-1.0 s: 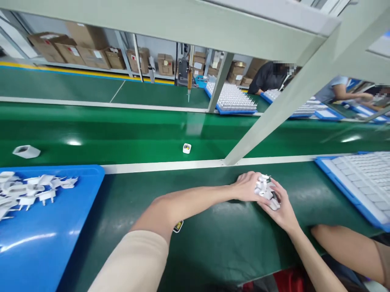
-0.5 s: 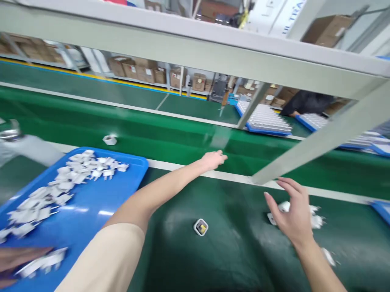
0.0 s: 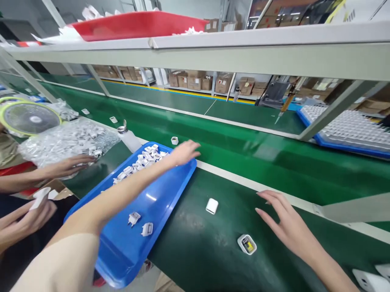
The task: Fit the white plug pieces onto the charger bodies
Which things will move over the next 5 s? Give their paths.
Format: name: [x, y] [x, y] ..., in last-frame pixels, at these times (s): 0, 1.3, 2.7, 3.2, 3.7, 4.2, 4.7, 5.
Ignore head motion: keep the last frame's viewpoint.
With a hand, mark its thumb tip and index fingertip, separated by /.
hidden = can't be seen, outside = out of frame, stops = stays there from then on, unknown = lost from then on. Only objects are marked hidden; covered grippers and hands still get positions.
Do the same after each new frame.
white charger body: [211, 206] [244, 222] [238, 211] [238, 211] [239, 215] stops
white charger body: [175, 140] [214, 230] [201, 221] stops
white two-pin plug piece: [134, 218] [134, 218] [132, 216] [263, 208] [243, 212] stops
left hand: [200, 160]/[202, 152] [230, 231]/[225, 211] [138, 215]/[136, 214] [245, 223]/[245, 195] [240, 216]/[239, 212] [239, 219]/[239, 215] [237, 218]/[237, 215] [237, 205]/[236, 195]
right hand: [258, 210]/[255, 195] [242, 232]/[238, 215] [252, 211]/[243, 195] [258, 213]/[260, 203] [243, 216]/[240, 207] [244, 216]/[239, 212] [243, 215]/[239, 213] [239, 222]/[238, 212]

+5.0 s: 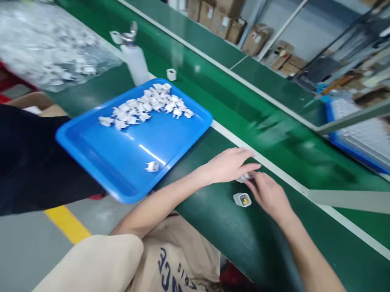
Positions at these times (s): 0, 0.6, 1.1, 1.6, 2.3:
white charger body: [211, 171] [211, 171] [211, 171] [215, 182] [217, 182]
white two-pin plug piece: [152, 166] [184, 171] [243, 189] [219, 179] [221, 181]
left hand: [255, 166]/[254, 158] [191, 183]/[187, 172] [207, 175]/[213, 167] [215, 182]/[211, 178] [218, 182]/[212, 182]
right hand: [245, 180]/[245, 173] [235, 208]/[234, 198] [242, 190]/[238, 177] [221, 179]/[215, 174] [220, 180]/[219, 178]

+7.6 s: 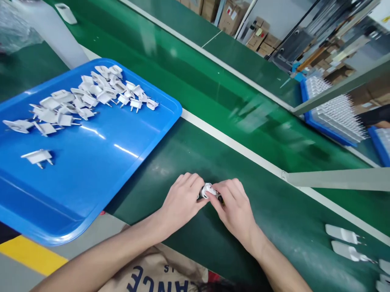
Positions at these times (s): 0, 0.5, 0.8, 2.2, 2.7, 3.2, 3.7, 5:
white charger body: [188, 190] [188, 190] [188, 190] [188, 190] [194, 193] [187, 199] [186, 195] hidden
white two-pin plug piece: [38, 157] [38, 157] [38, 157] [180, 230] [221, 210] [192, 199] [191, 200] hidden
left hand: [206, 192]/[201, 193] [205, 192]/[202, 193] [206, 191]/[202, 194] [188, 235]/[183, 226] [192, 201]/[203, 190] [190, 204]/[191, 196] [190, 205]/[193, 191] [159, 108]/[162, 110]
right hand: [210, 193]/[211, 192] [208, 190]/[212, 196] [209, 190]/[211, 196] [211, 227]/[200, 228] [216, 212]/[213, 193] [196, 205]/[193, 197] [195, 205]/[190, 205] [253, 166]/[248, 168]

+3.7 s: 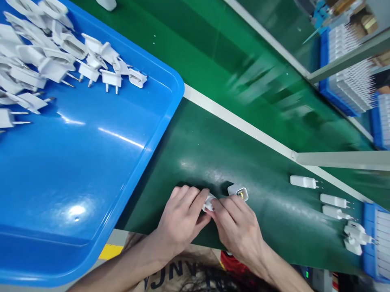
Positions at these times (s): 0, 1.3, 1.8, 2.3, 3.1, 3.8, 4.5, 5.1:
white charger body: [107, 3] [107, 3] [218, 130] [194, 191] [195, 193] [196, 193] [196, 196] [196, 197]
white two-pin plug piece: hidden hidden hidden outside [211, 214] [196, 198] stops
left hand: [208, 205]/[209, 191] [156, 92]/[160, 93] [214, 141]/[220, 133] outside [196, 202]/[201, 190] [201, 198]/[198, 192] [200, 196]/[199, 188] [199, 196]/[198, 188]
right hand: [215, 208]/[210, 208] [278, 159]/[268, 158] [286, 164]/[273, 161] unknown

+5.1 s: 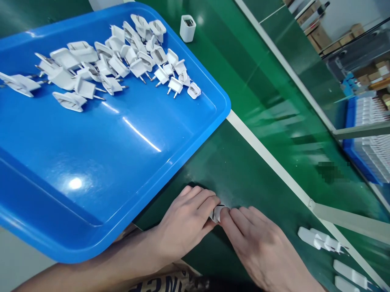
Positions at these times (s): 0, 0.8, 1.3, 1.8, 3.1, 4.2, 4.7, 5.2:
white charger body: [216, 214] [215, 214] [252, 189] hidden hidden hidden hidden hidden
white charger body: [188, 28] [188, 28] [188, 28] [188, 28] [188, 28] [227, 201] [225, 203] [229, 208]
white two-pin plug piece: [218, 213] [218, 212] [261, 192] hidden hidden hidden hidden hidden
white two-pin plug piece: hidden hidden hidden hidden [221, 165] [273, 234] [244, 218] [236, 211]
left hand: [217, 214]/[219, 205] [217, 213]/[219, 206] [219, 215]/[220, 193] [208, 125]/[202, 121] [229, 159]/[218, 158] [229, 213]/[248, 213] [232, 212]/[238, 207] [230, 211]/[238, 207]
right hand: [235, 222]/[221, 220] [232, 218]/[221, 226] [260, 196]/[263, 203] unknown

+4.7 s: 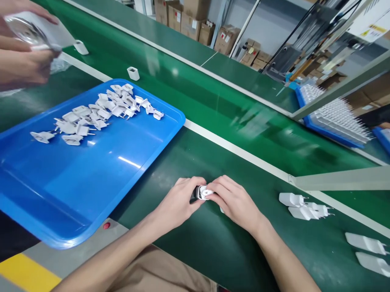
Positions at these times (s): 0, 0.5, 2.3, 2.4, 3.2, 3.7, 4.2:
white charger body: [133, 74] [133, 74] [174, 79] [166, 74] [188, 133] [204, 179] hidden
white charger body: [80, 48] [80, 48] [80, 48] [80, 48] [204, 200] [200, 195] hidden
white two-pin plug piece: hidden hidden [157, 115] [157, 115] [157, 115] [160, 112] [229, 184]
left hand: [203, 196]/[206, 189] [202, 195]/[206, 189] [176, 83]/[173, 76] [171, 78]/[167, 72] [208, 210]/[212, 197] [163, 120]/[164, 118] [216, 207]/[240, 206]

